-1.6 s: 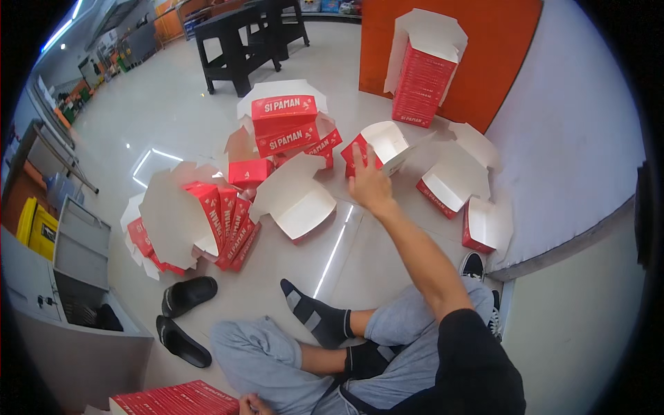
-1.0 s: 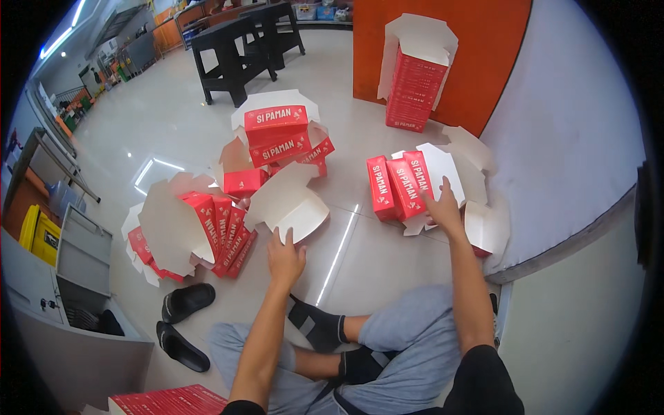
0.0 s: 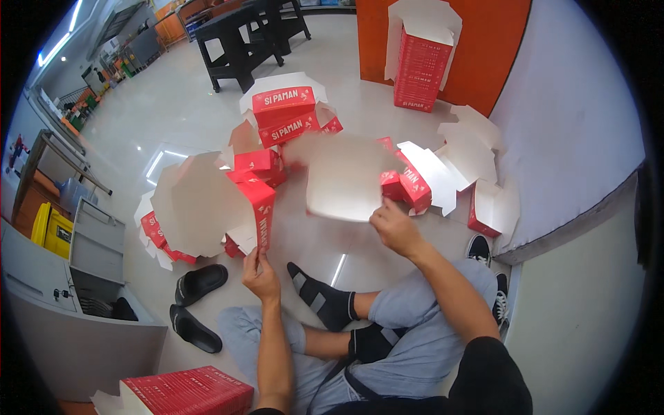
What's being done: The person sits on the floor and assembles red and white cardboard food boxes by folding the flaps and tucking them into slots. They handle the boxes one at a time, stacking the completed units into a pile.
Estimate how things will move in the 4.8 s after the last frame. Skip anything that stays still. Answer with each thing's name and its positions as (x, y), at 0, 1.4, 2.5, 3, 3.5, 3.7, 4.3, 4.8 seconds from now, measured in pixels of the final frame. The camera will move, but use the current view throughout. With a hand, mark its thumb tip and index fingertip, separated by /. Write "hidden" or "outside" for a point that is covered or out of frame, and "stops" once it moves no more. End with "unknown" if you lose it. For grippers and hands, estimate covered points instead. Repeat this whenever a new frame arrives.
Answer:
red and white cardboard food box: (252, 211) hidden (351, 260) (353, 258) (334, 247) (330, 245) stops
red and white cardboard food box: (342, 182) (348, 229) (347, 227) (340, 226) (326, 233) (323, 233) (322, 235) (322, 243)
left hand: (262, 250)/(259, 247) (312, 241)/(303, 225) (318, 252)/(313, 236) (346, 257)/(346, 237) (356, 267)/(362, 253) (347, 269)/(356, 256) (343, 271)/(353, 266) (340, 281)/(343, 273)
right hand: (378, 226)/(375, 223) (380, 216)/(376, 216) (377, 217)/(380, 215) (371, 223)/(371, 226) (361, 252)/(359, 233) (356, 254)/(360, 228) (349, 263)/(355, 249) (353, 259)/(358, 248)

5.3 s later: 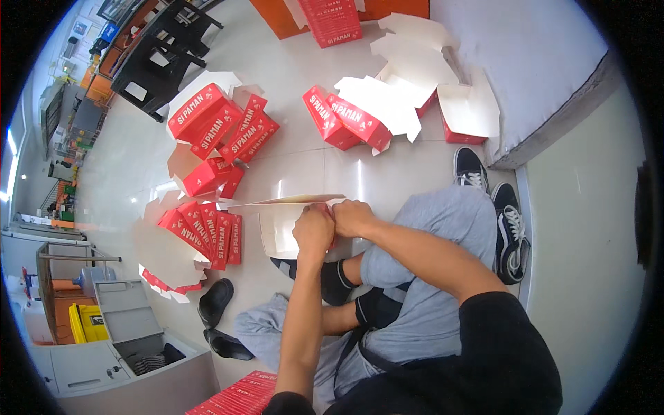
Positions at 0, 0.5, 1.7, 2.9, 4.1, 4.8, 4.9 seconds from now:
red and white cardboard food box: (290, 226) (290, 227) (309, 223) (307, 245) hidden hidden hidden
red and white cardboard food box: (288, 224) (288, 225) (304, 213) hidden hidden hidden hidden
red and white cardboard food box: (371, 114) (371, 114) (377, 110) (285, 211) stops
left hand: (324, 208)/(321, 212) (324, 210)/(321, 215) (276, 239)/(269, 233) (271, 237)/(267, 226) (323, 234)/(325, 218) (318, 245)/(327, 231) (317, 245)/(325, 231)
right hand: (334, 223)/(341, 217) (333, 230)/(335, 225) (372, 129)/(380, 133) (327, 239)/(314, 233) (334, 221)/(323, 188) (328, 221)/(331, 202) (328, 222)/(330, 203)

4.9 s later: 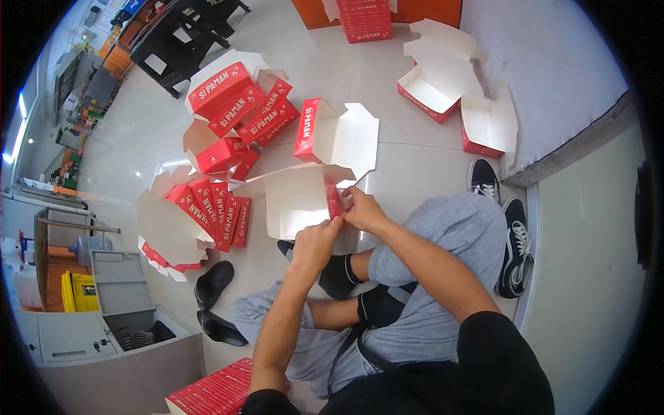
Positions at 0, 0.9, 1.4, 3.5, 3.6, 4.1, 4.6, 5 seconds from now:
red and white cardboard food box: (299, 198) (296, 204) (293, 212) (318, 208) stops
left hand: (327, 236)/(337, 223) (335, 194)/(327, 197) (334, 201)/(325, 208) (287, 216)/(284, 215) (291, 218)/(288, 218) (291, 221)/(290, 220) (283, 220)/(290, 226) (285, 221)/(291, 226)
right hand: (339, 214)/(343, 196) (338, 209)/(346, 204) (340, 211)/(345, 213) (346, 190)/(354, 192) (351, 190)/(357, 191) (352, 190)/(357, 190) (424, 126)/(430, 123) (466, 118)/(469, 116)

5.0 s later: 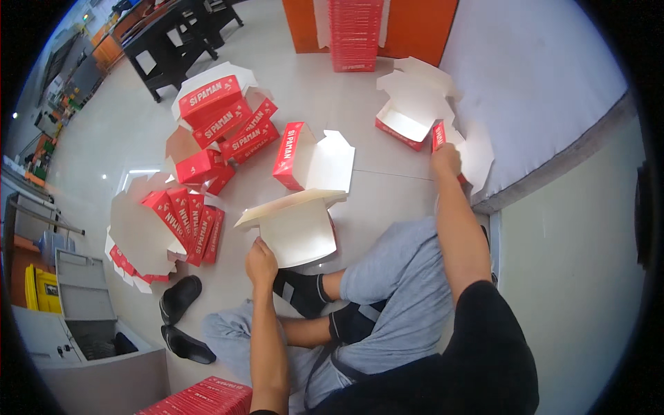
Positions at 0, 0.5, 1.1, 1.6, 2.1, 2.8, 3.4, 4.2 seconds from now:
red and white cardboard food box: (298, 230) (304, 229) (310, 255) hidden hidden hidden hidden hidden
red and white cardboard food box: (460, 150) (450, 147) (293, 215) (288, 219) (275, 220) (274, 213) (278, 216) (280, 222)
left hand: (260, 239)/(264, 244) (267, 230)/(265, 218) (269, 231)/(268, 221) (265, 233)/(259, 221) (319, 247)/(314, 214) (301, 250)/(310, 233) (305, 255)/(313, 238) (314, 250)/(309, 242)
right hand: (438, 152)/(441, 150) (461, 149)/(469, 137) (342, 248)/(338, 245) (330, 247)/(330, 244) (328, 235)/(317, 218) (312, 226)/(317, 215) (311, 234)/(314, 217) (313, 237)/(316, 218)

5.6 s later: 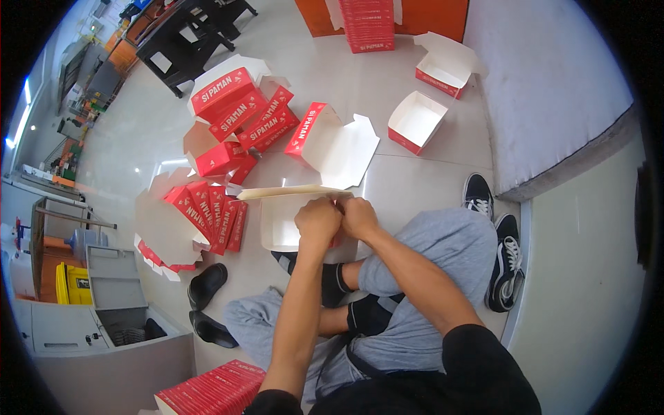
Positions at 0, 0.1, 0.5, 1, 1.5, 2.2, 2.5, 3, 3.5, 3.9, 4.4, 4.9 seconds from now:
red and white cardboard food box: (290, 216) (286, 215) (295, 216) (292, 214) (292, 214) (289, 218) (291, 216) (293, 215) (300, 215) (301, 210) stops
left hand: (332, 203)/(325, 212) (330, 206)/(322, 214) (333, 237)/(327, 238) (335, 226)/(328, 222) (331, 219)/(326, 215) (331, 207)/(324, 212) (330, 210)/(326, 213) (327, 232)/(324, 234) (294, 219)/(290, 215) (276, 233)/(271, 224) (283, 240)/(277, 228) (282, 242)/(280, 237)
right hand: (334, 209)/(336, 207) (335, 208)/(337, 206) (336, 210)/(340, 210) (334, 212)/(339, 213) (333, 214)/(333, 210) (330, 214)/(335, 214) (332, 213)/(335, 214) (332, 223)/(335, 224) (337, 208)/(346, 215) (334, 207)/(337, 195) (343, 212)/(344, 198) (350, 225)/(344, 187)

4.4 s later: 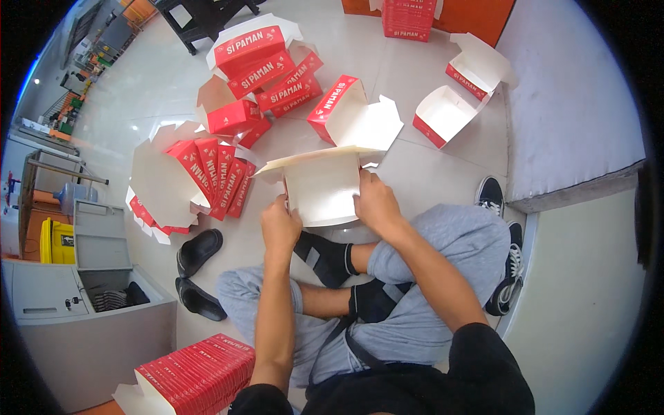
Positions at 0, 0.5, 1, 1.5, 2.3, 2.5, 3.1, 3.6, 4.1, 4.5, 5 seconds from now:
red and white cardboard food box: (445, 115) (445, 115) (445, 115) (445, 115) (469, 124) (492, 71) (336, 191) (320, 177) (306, 172) (306, 170) (301, 166)
left hand: (291, 211)/(286, 198) (290, 213)/(289, 207) (289, 190)/(279, 185) (281, 183)/(278, 189) (287, 188)/(282, 186) (270, 194)/(270, 188) (249, 213)/(280, 195) (283, 195)/(282, 194) (275, 200)/(267, 192) (344, 215)/(349, 191) (335, 210)/(342, 203)
right hand: (360, 191)/(363, 176) (364, 205)/(364, 165) (362, 182)/(364, 158) (362, 186)/(362, 159) (478, 127)/(496, 120) (524, 133)/(535, 122) (386, 152)/(373, 142) (372, 162)/(355, 146) (361, 176)/(370, 162) (348, 184)/(354, 178) (343, 184)/(353, 177)

